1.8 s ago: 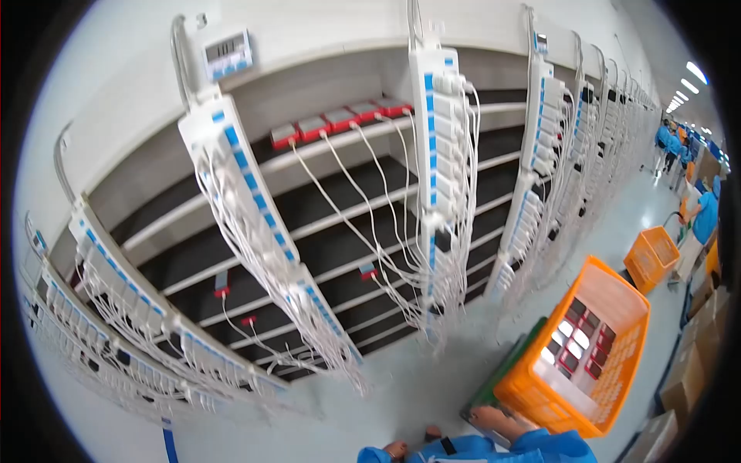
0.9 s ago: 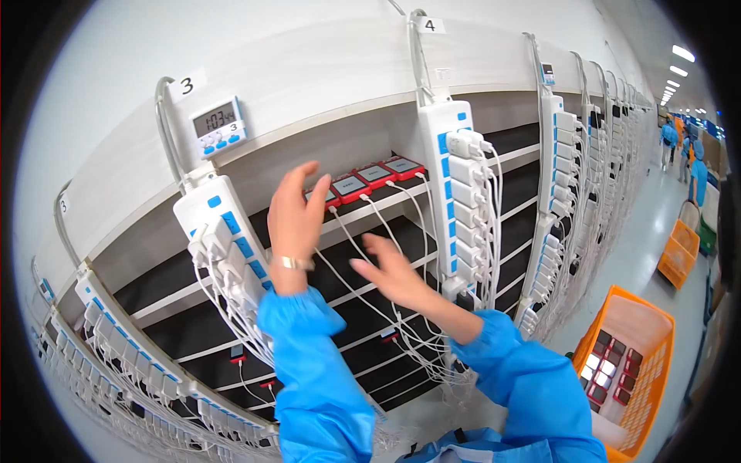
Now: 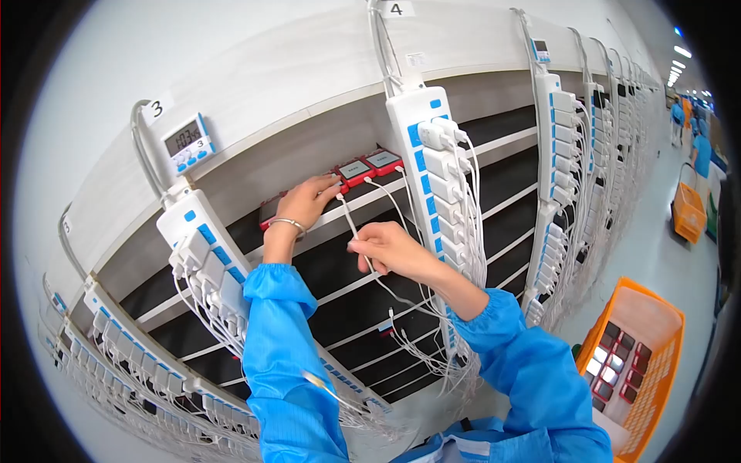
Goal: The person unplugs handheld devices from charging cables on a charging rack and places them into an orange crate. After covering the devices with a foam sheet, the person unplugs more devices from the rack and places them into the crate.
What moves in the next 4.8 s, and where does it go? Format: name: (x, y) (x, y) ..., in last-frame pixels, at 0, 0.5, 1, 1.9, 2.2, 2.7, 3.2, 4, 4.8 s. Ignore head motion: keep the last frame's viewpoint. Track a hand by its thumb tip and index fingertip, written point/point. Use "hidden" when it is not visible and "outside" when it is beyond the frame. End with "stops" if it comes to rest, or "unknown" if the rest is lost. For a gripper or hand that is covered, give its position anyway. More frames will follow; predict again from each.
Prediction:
red handheld device: (269, 212) (269, 212) (269, 212) (269, 212) (269, 212) (267, 200) (265, 190) (294, 168) (272, 186)
stack of red handheld devices: (298, 204) (298, 204) (298, 204) (298, 204) (298, 204) (298, 204) (298, 204) (297, 194) (248, 228)
pair of red handheld devices: (369, 167) (369, 167) (369, 167) (369, 167) (369, 167) (356, 173) (347, 155) (346, 156) (383, 172)
white charging cable: (396, 208) (404, 227) hidden hidden hidden hidden hidden hidden hidden
white charging cable: (411, 203) (411, 203) (411, 203) (383, 224) (364, 381) hidden hidden hidden hidden
left hand: (338, 190)/(338, 181) (361, 173)/(361, 157) (375, 168)/(372, 158) (379, 173)/(378, 165) (320, 155)/(312, 144) (264, 207)/(256, 205) (266, 175)/(264, 183) (296, 155)/(305, 155) (284, 194)/(289, 184)
right hand: (353, 246)/(355, 250) (391, 242)/(397, 229) (405, 329)/(406, 267) (384, 233)/(386, 249) (366, 229)/(372, 221) (350, 163)/(364, 158) (335, 147)/(341, 153) (339, 145)/(336, 152) (357, 134)/(351, 140)

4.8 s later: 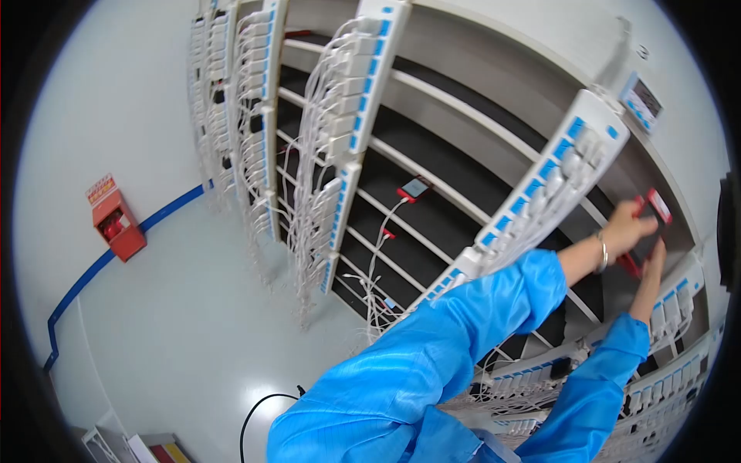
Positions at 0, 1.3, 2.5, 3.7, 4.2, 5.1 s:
red handheld device: (654, 211) outside outside outside outside outside
stack of red handheld devices: (640, 213) outside outside outside outside outside
pair of red handheld devices: (634, 259) hidden outside outside outside outside
left hand: (651, 223)/(650, 218) outside outside outside outside outside

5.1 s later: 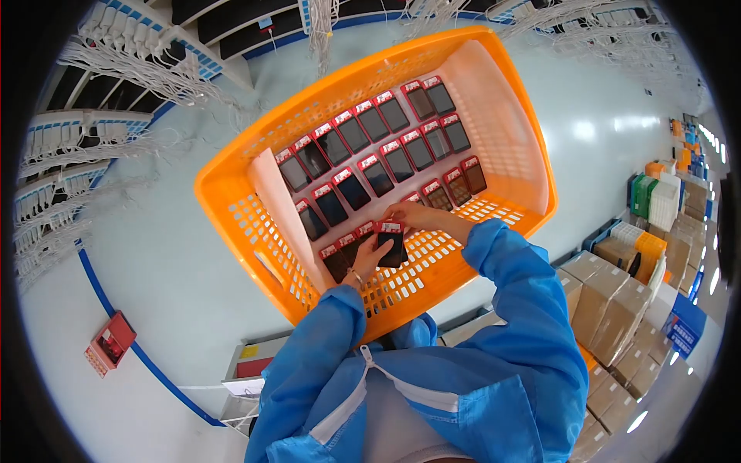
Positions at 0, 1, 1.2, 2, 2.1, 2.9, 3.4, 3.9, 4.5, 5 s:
red handheld device: (390, 244) (326, 231) (300, 241) (240, 357) (239, 363) (418, 407) (500, 383) (572, 343) (616, 296) (634, 260)
pair of red handheld devices: (408, 213) (390, 232) (389, 243) (389, 243) (389, 243) hidden hidden hidden hidden hidden
orange plastic crate: (379, 179) (379, 179) (379, 179) (382, 186) (381, 186) (393, 154) stops
left hand: (391, 240)/(392, 233) (325, 234)/(323, 228) (294, 255)/(278, 242) (239, 362)/(239, 347) (238, 368)/(239, 353) (417, 412)/(421, 401) (502, 386)/(503, 378) (574, 346)/(570, 340) (617, 300)/(613, 296) (636, 262)/(633, 259)
right hand: (390, 226)/(382, 223) (392, 231)/(389, 222) (375, 300)/(373, 286) (309, 335)/(318, 339) (301, 335)/(311, 338) (422, 386)/(429, 381) (483, 372)/(488, 364) (522, 351)/(524, 350) (597, 308)/(600, 305) (621, 280)/(621, 278)

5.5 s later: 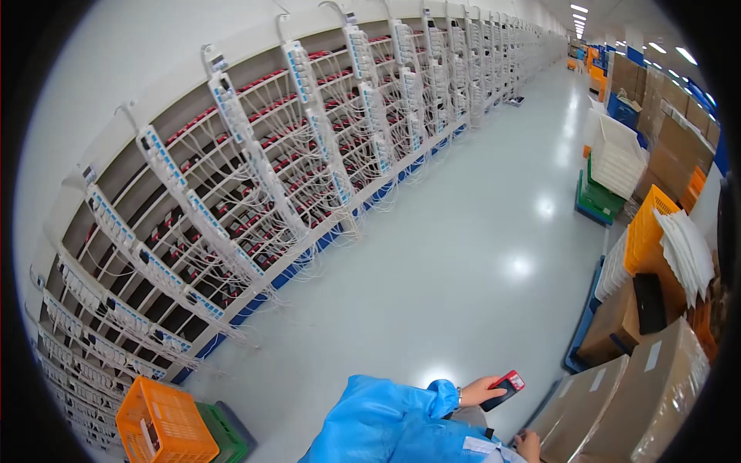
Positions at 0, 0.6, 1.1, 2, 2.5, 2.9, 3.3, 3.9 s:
red handheld device: (501, 390) (542, 283) (563, 203) (596, 202) (573, 200) (531, 211) (476, 242) (415, 343)
white foam sheet: (685, 252) (685, 252) (685, 252) (693, 247) (672, 224) (623, 139) (470, 153) (307, 274)
left hand: (505, 390)/(506, 388) (544, 279)/(542, 279) (566, 200)/(564, 205) (597, 199)/(596, 202) (575, 196)/(572, 200) (532, 206)/(527, 211) (476, 238)/(473, 242) (414, 342)/(411, 344)
right hand: (517, 434)/(522, 430) (565, 295)/(566, 289) (593, 260)/(595, 258) (680, 228)/(693, 222) (665, 214)/(670, 213) (596, 147)/(596, 141) (485, 176)/(481, 175) (355, 256)/(348, 257)

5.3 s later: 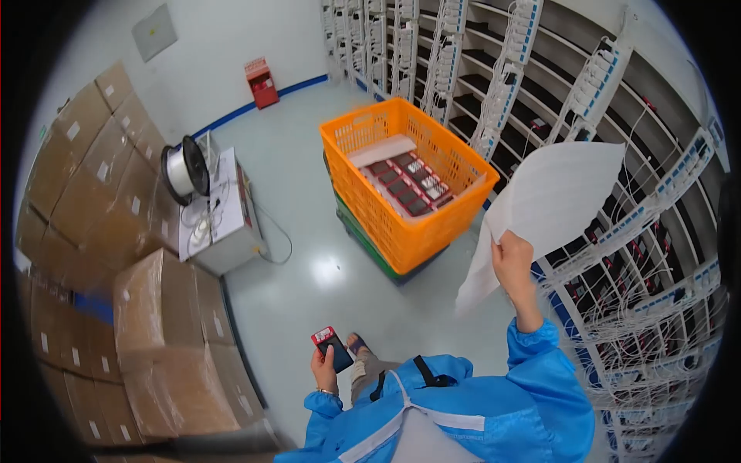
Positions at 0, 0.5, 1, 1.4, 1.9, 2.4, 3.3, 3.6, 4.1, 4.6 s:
red handheld device: (332, 350) (307, 171) (380, 149) (391, 179) (378, 158) (366, 141) (376, 144) (386, 151) (385, 148) (394, 147)
white foam sheet: (544, 208) (419, 138) (423, 119) (424, 115) (415, 144) (398, 131) (411, 160) (412, 161) (412, 141) (412, 141)
left hand: (329, 346)/(331, 341) (306, 167)/(312, 164) (380, 147)/(377, 148) (392, 176)/(388, 182) (366, 144)/(367, 144) (365, 140)/(363, 141) (373, 143)/(370, 141) (384, 150)/(379, 148) (385, 147)/(383, 152) (372, 140)/(376, 137)
right hand: (494, 243)/(496, 234) (420, 177)/(421, 177) (407, 157)/(408, 161) (396, 152)/(398, 155) (392, 158)/(393, 162) (380, 134)/(383, 137) (410, 192)/(427, 187) (407, 194)/(421, 187) (384, 143)/(387, 146) (391, 146)/(401, 150)

